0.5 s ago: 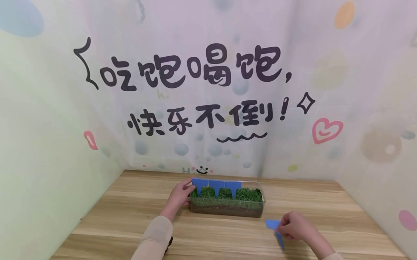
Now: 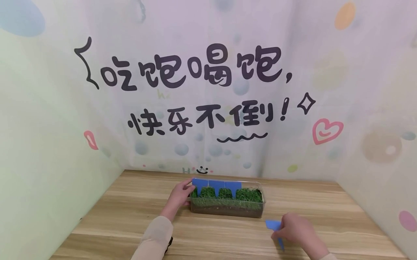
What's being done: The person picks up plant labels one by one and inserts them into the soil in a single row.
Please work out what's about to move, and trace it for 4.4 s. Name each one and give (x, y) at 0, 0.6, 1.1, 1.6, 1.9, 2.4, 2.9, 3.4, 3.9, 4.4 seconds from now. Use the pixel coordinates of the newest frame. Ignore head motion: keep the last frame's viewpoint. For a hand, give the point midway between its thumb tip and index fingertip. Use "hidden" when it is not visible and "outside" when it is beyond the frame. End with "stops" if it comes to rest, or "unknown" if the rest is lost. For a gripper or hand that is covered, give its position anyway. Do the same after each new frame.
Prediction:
blue T-shaped plant label: (274, 227) (273, 227) (272, 226) (272, 220) (273, 215) (276, 209) (278, 205) (277, 198) (276, 190) (272, 180)
right hand: (277, 237) (282, 234) (282, 235) (276, 228) (278, 224) (281, 219) (282, 214) (278, 205) (276, 197) (271, 187)

